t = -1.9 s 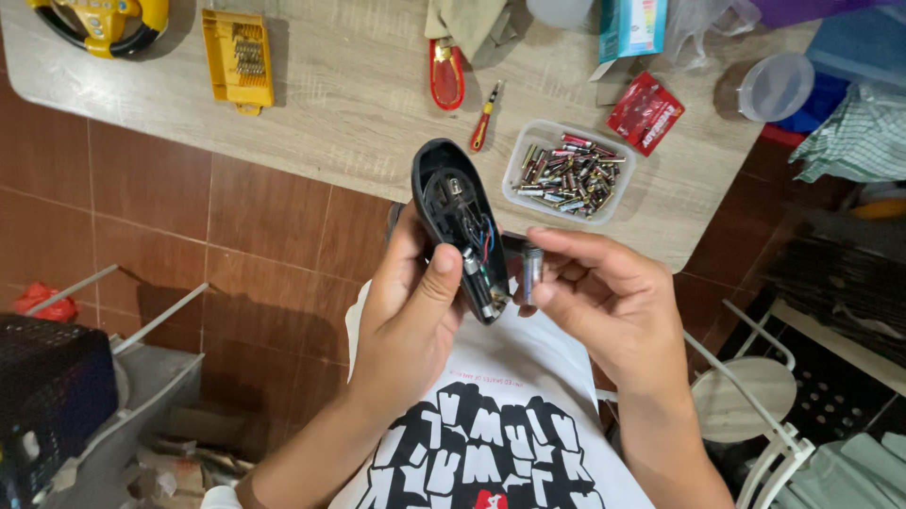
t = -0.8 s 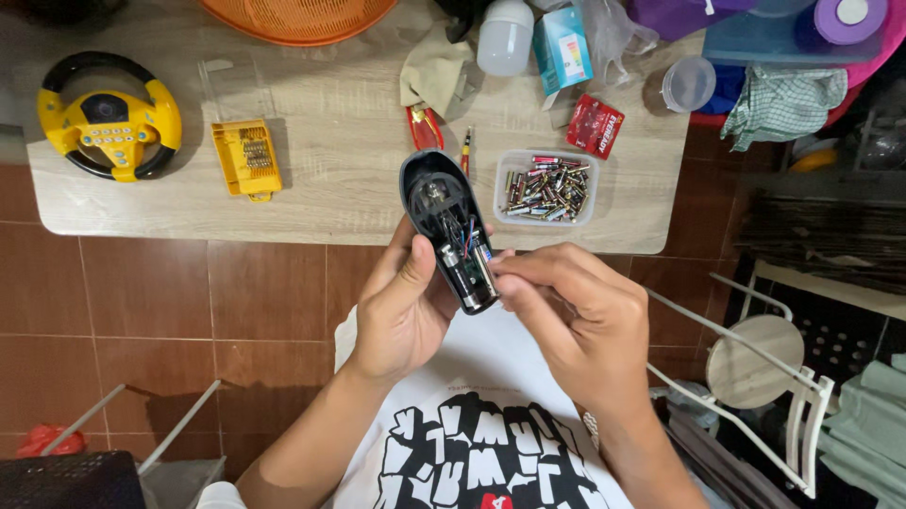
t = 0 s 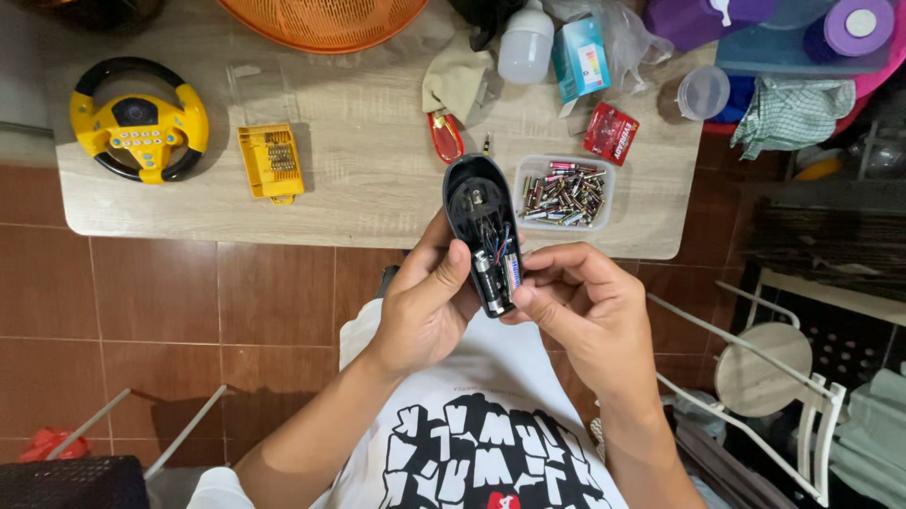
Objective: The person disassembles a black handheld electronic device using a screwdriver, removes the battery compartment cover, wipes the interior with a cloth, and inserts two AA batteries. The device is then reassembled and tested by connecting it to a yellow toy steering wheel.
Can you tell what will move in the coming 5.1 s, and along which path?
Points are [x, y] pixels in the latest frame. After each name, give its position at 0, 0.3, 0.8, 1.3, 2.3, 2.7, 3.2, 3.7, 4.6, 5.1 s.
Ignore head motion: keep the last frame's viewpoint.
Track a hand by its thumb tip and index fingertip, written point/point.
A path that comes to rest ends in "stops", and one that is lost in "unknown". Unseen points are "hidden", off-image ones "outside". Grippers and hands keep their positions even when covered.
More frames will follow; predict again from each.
black handheld device with wired button: [483, 233] [482, 234] [477, 229] [481, 234] [384, 216] [321, 179] [365, 176] [409, 182] [416, 192] [421, 201]
blue and silver AA battery: [512, 273] [510, 273] [503, 266] [505, 272] [395, 274] [355, 224] [397, 215] [436, 224] [442, 240] [446, 249]
left hand: [455, 241]/[487, 200] [454, 239]/[489, 206] [449, 236]/[487, 208] [448, 242]/[492, 217] [333, 201]/[430, 181] [266, 180]/[342, 129] [323, 178]/[374, 156] [366, 189]/[418, 164] [369, 193]/[425, 161] [375, 206]/[425, 155]
right hand: [519, 294]/[524, 266] [518, 295]/[525, 267] [506, 289]/[518, 263] [512, 288]/[522, 262] [456, 203]/[423, 209] [471, 214]/[431, 204] [523, 244]/[504, 230] [530, 232]/[507, 227] [564, 255]/[579, 225] [537, 264]/[549, 251]

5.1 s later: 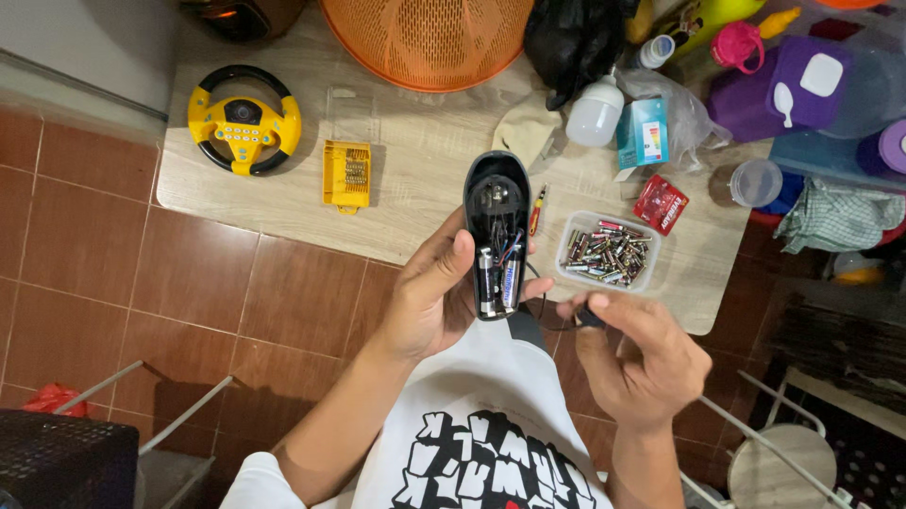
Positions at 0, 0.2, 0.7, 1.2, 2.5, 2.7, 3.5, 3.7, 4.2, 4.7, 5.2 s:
black handheld device with wired button: [497, 235] [500, 238] [499, 245] [497, 239] [595, 231] [595, 221] [546, 214] [552, 211] [528, 218] [487, 226] [492, 230]
left hand: [460, 232]/[504, 197] [461, 235]/[513, 202] [476, 268]/[499, 194] [455, 241]/[503, 199] [540, 263]/[526, 213] [536, 279]/[524, 258] [511, 256]/[511, 259] [512, 258]/[516, 245] [501, 258]/[500, 227] [443, 205]/[520, 210] [446, 207]/[518, 204]
right hand: [587, 309]/[604, 298] [604, 313]/[623, 296] [596, 312]/[627, 302] [611, 310]/[634, 299] [598, 287]/[572, 253] [587, 280]/[569, 242] [528, 274]/[550, 231] [537, 268]/[552, 227] [517, 275]/[546, 230] [545, 288]/[531, 237] [586, 296]/[566, 244]

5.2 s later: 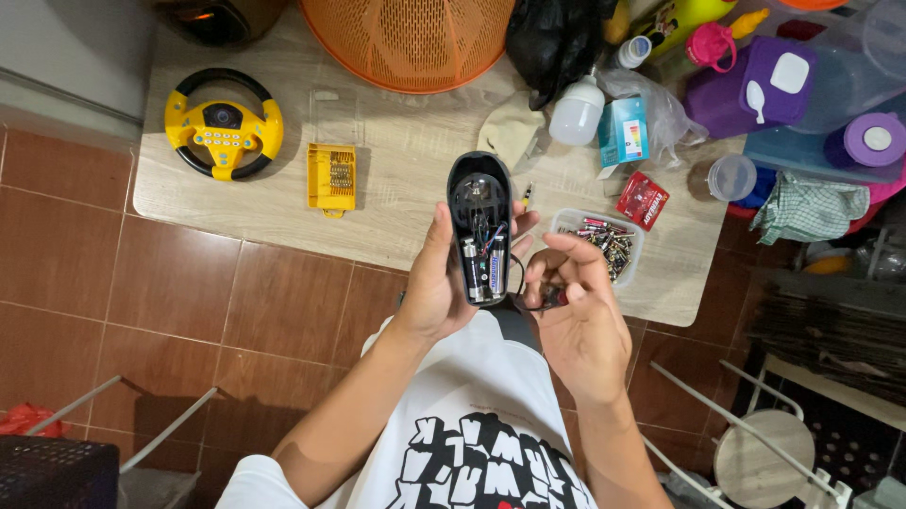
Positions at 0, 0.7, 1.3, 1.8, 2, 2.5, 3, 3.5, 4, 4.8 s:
black handheld device with wired button: [480, 228] [487, 229] [491, 229] [518, 224] [549, 220] [551, 215] [483, 225] [465, 227] [453, 211] [478, 220]
blue and silver AA battery: [497, 269] [503, 270] [505, 270] hidden hidden hidden hidden [483, 262] [472, 242] [498, 262]
left hand: [433, 206]/[505, 201] [440, 207]/[511, 193] [443, 207]/[514, 198] [523, 234]/[528, 209] [489, 230]/[479, 207] [509, 254]/[512, 249] [448, 206]/[500, 185] [416, 194]/[490, 192] [410, 182]/[471, 185] [424, 181]/[502, 176]
right hand: [575, 291]/[553, 240] [560, 289]/[561, 246] [563, 288]/[567, 246] [508, 281]/[531, 231] [534, 266]/[539, 230] [528, 262]/[539, 228] [489, 282]/[508, 232] [555, 277]/[573, 219] [541, 234]/[523, 216] [537, 289]/[566, 270]

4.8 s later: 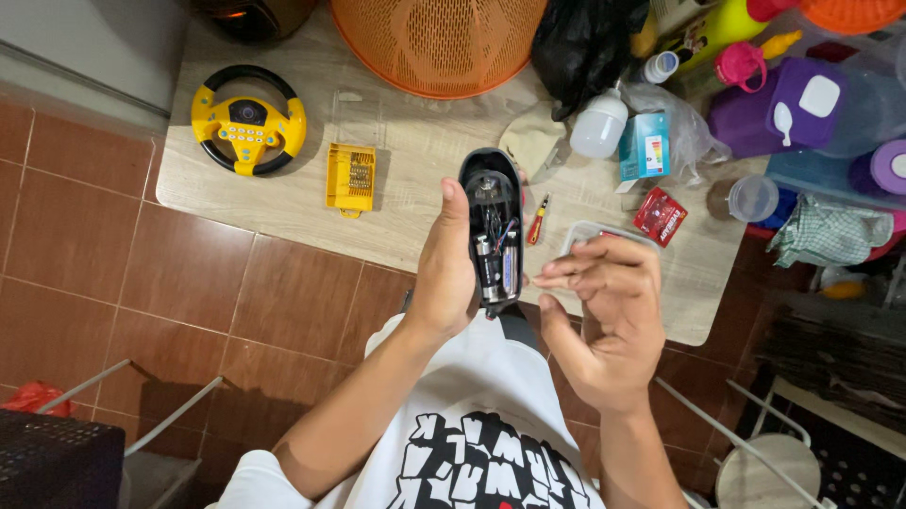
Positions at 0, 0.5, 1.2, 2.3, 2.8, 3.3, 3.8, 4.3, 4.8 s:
black handheld device with wired button: [493, 226] [502, 235] [501, 244] [446, 230] [541, 220] [553, 222] [547, 230] [542, 237] [515, 226]
blue and silver AA battery: [510, 269] [517, 284] [517, 294] [472, 257] [552, 265] [551, 275] [539, 279] [540, 279] [534, 259]
small red and yellow screwdriver: [538, 222] [538, 222] [538, 222] [554, 204] [568, 216] [601, 244] [581, 225] [578, 208] [587, 222]
left hand: [441, 184]/[519, 183] [440, 199]/[525, 189] [442, 210]/[524, 200] [394, 203]/[458, 186] [512, 185]/[550, 209] [536, 192]/[562, 217] [535, 199]/[560, 209] [524, 201]/[553, 232] [471, 200]/[529, 193]
right hand: [547, 298]/[578, 281] [533, 313]/[546, 295] [605, 313]/[636, 292] [553, 217]/[557, 190] [595, 275]/[574, 250] [599, 278]/[565, 251] [591, 253]/[551, 248] [588, 249]/[547, 249] [592, 226]/[573, 205]

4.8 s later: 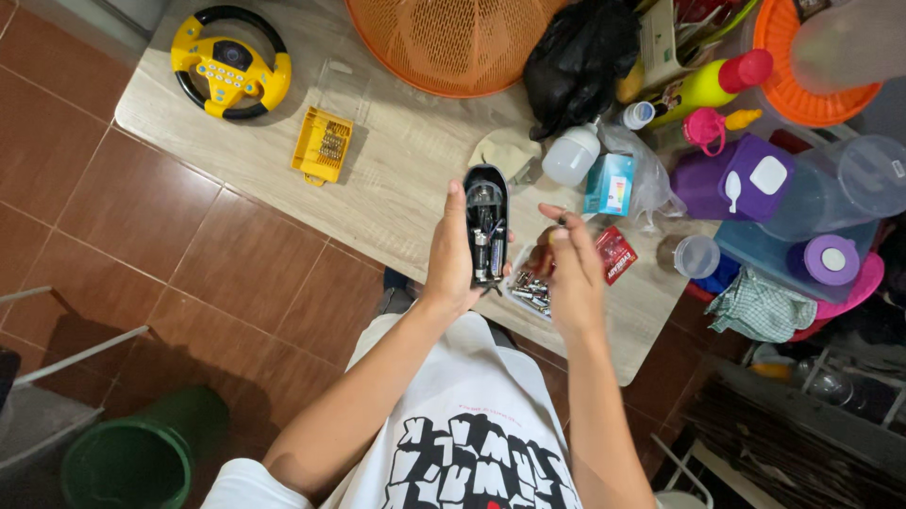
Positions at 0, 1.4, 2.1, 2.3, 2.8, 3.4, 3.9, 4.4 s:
black handheld device with wired button: [486, 226] [458, 219] [434, 169] [421, 164] [457, 182] stops
small red and yellow screwdriver: [553, 235] hidden [470, 231] [470, 231] [470, 231] [470, 231] hidden hidden
yellow toy steering wheel: [231, 64] [231, 64] [176, 69] [170, 67] [139, 128] [148, 380] outside outside
left hand: [449, 185]/[504, 193] [428, 198]/[463, 201] [189, 114]/[176, 128] [189, 114]/[177, 119] [214, 196]/[216, 187] [175, 367]/[193, 338] outside/[228, 502] outside
right hand: [558, 238]/[544, 216] [454, 248]/[472, 231] [408, 185]/[426, 177] [391, 174]/[405, 163] [279, 135]/[277, 117] [269, 265]/[264, 259] [280, 412]/[260, 401] outside

